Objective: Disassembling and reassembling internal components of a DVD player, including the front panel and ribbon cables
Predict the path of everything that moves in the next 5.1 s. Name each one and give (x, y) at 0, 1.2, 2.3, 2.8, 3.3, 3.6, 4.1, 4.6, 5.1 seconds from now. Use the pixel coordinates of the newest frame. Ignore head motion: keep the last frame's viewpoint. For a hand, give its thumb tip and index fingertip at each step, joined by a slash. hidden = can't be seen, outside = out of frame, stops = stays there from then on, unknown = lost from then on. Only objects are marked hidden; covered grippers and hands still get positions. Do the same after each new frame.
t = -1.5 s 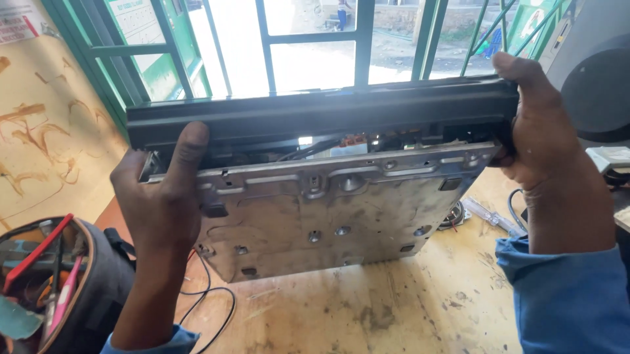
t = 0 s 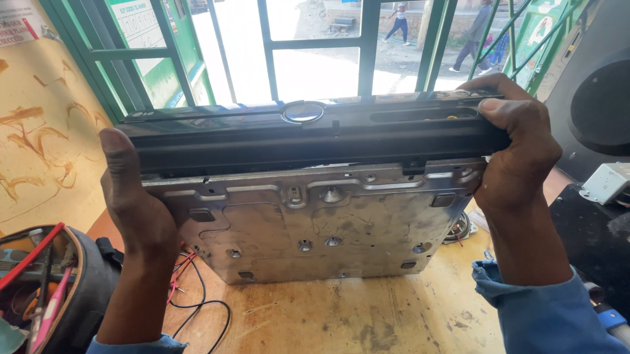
open DVD player chassis: (320, 211) (305, 219) (326, 210) (315, 221) (324, 218) (327, 224) (331, 257) (329, 337) outside
black DVD player front panel: (310, 128) (297, 120) (316, 133) (301, 139) (324, 147) (323, 152) (328, 201) (330, 346) outside
left hand: (105, 134)/(169, 130) (35, 99)/(155, 112) (119, 130)/(151, 140) (118, 137)/(156, 141) (108, 143)/(137, 108) (107, 155)/(150, 135) (74, 200)/(123, 179) (45, 345)/(81, 285) outside

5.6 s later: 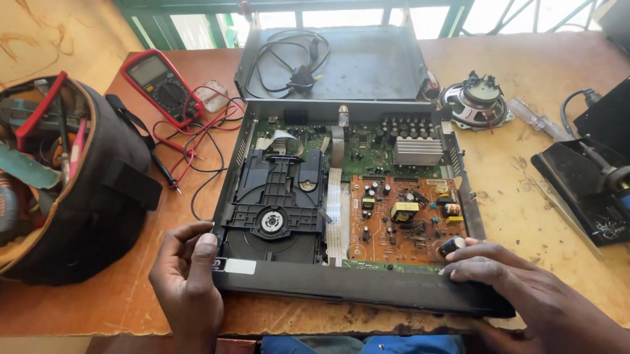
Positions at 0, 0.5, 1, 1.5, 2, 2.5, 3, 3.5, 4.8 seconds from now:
open DVD player chassis: (345, 202) (344, 204) (348, 204) (349, 203) (351, 218) (363, 210) (360, 215) (362, 216) (344, 205)
black DVD player front panel: (354, 287) (353, 293) (368, 286) (356, 274) (282, 276) (268, 231) (259, 226) (258, 228) (234, 191)
long white ribbon cable: (335, 202) (335, 202) (335, 202) (335, 202) (335, 202) (335, 202) (335, 202) (335, 202) (360, 162)
left hand: (206, 239)/(209, 228) (206, 245)/(207, 223) (205, 252)/(200, 236) (213, 254)/(188, 238) (205, 190)/(189, 178) (263, 102)/(265, 100) (272, 129)/(233, 110) (281, 201)/(248, 159) (318, 133)/(317, 90)
right hand: (465, 318)/(446, 275) (420, 316)/(403, 253) (439, 221)/(430, 191) (410, 117)/(415, 103) (464, 162)/(477, 173) (487, 222)/(497, 236) (460, 174)/(469, 194) (439, 149)/(469, 157) (415, 182)/(413, 177)

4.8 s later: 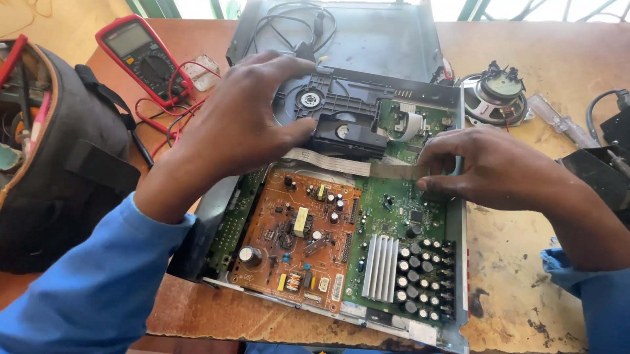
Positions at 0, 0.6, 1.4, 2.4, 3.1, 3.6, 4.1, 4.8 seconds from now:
open DVD player chassis: (340, 206) (359, 203) stops
black DVD player front panel: (219, 182) (247, 146) stops
long white ribbon cable: (359, 168) (398, 179) (383, 181) (386, 189) (373, 193) stops
left hand: (314, 125)/(315, 73) (394, 174)/(404, 173) (387, 168)/(395, 175) (394, 193)/(398, 182) (398, 189)/(397, 176) (402, 189)/(395, 172) (399, 188)/(392, 170) (399, 184)/(392, 169)
right hand: (422, 186)/(420, 179) (431, 180)/(423, 181) (427, 197)/(421, 185) (436, 210)/(428, 187) (434, 211)/(433, 183) (442, 211)/(441, 180) (444, 212)/(442, 176) (442, 209)/(440, 181)

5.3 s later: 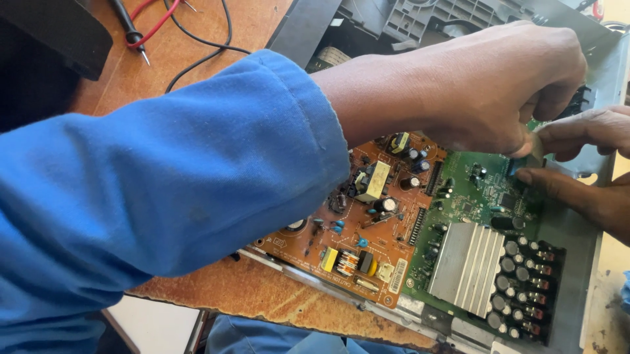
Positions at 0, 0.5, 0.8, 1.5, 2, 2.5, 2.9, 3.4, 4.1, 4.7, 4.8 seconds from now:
long white ribbon cable: (532, 150) (379, 77) (430, 72) (489, 83) (517, 99) (489, 100) (495, 104) (494, 107) (498, 102) (489, 104) (490, 106)
left hand: (519, 144)/(531, 116) (578, 157)/(585, 113) (570, 146)/(584, 102) (552, 150)/(513, 159) (582, 167)/(540, 175) (556, 150)/(525, 165) (567, 160)/(549, 171) (562, 159)/(553, 172) (560, 158)/(581, 165) (553, 159)/(551, 177) (550, 156)/(551, 173)
right hand: (521, 182)/(536, 145) (544, 171)/(559, 102) (581, 181)/(591, 90) (597, 168)/(579, 152) (609, 170)/(581, 166) (599, 173)/(576, 170) (598, 174)/(569, 166) (596, 176)/(570, 163) (604, 176)/(571, 167) stops

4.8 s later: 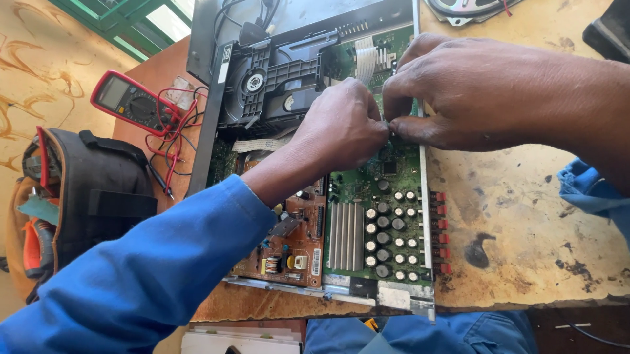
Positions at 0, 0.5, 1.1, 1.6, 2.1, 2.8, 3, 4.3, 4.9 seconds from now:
long white ribbon cable: (264, 146) (266, 144) (260, 143) (259, 144) (254, 142) (256, 145) (256, 146) (258, 143) (251, 145)
left hand: (376, 129)/(364, 146) (377, 133)/(362, 144) (376, 126)/(362, 145) (374, 128)/(363, 145) (399, 116)/(368, 141) (406, 119)/(378, 128) (396, 124)/(380, 126) (397, 125)/(378, 134) (384, 132)/(358, 149)
right hand: (394, 130)/(393, 129) (396, 129)/(395, 129) (391, 132)/(394, 128) (394, 131)/(399, 123) (401, 130)/(403, 116) (402, 125)/(404, 116) (400, 126)/(402, 118) (395, 131)/(401, 123) (392, 136)/(405, 127)

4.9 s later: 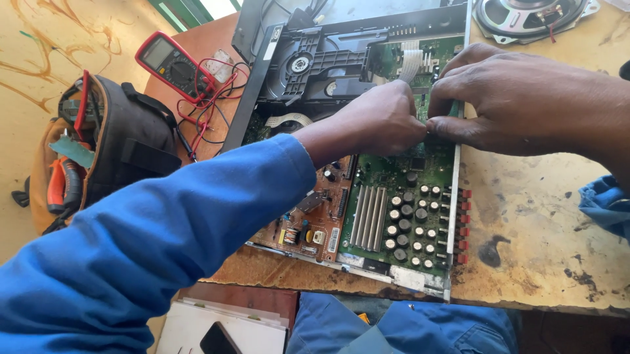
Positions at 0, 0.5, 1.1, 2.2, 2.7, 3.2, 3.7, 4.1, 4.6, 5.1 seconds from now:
long white ribbon cable: (295, 118) (296, 122) (299, 115) (299, 122) (301, 120) (282, 121) (332, 127) (291, 106) (295, 107) (290, 103)
left hand: (422, 127)/(398, 137) (415, 132)/(402, 146) (431, 120)/(403, 133) (432, 130)/(410, 135) (431, 134)/(414, 128) (400, 123)/(404, 78) (324, 177)/(331, 169) (327, 190)/(333, 164) (327, 150)/(336, 157) (323, 167)/(326, 162)
right hand: (431, 131)/(442, 126) (427, 128)/(438, 125) (429, 129)/(435, 121) (434, 129)/(440, 123) (433, 128)/(446, 121) (428, 94)/(442, 78) (373, 143)/(368, 137) (353, 149)/(342, 150) (364, 150)/(350, 152) (353, 146)/(346, 155)

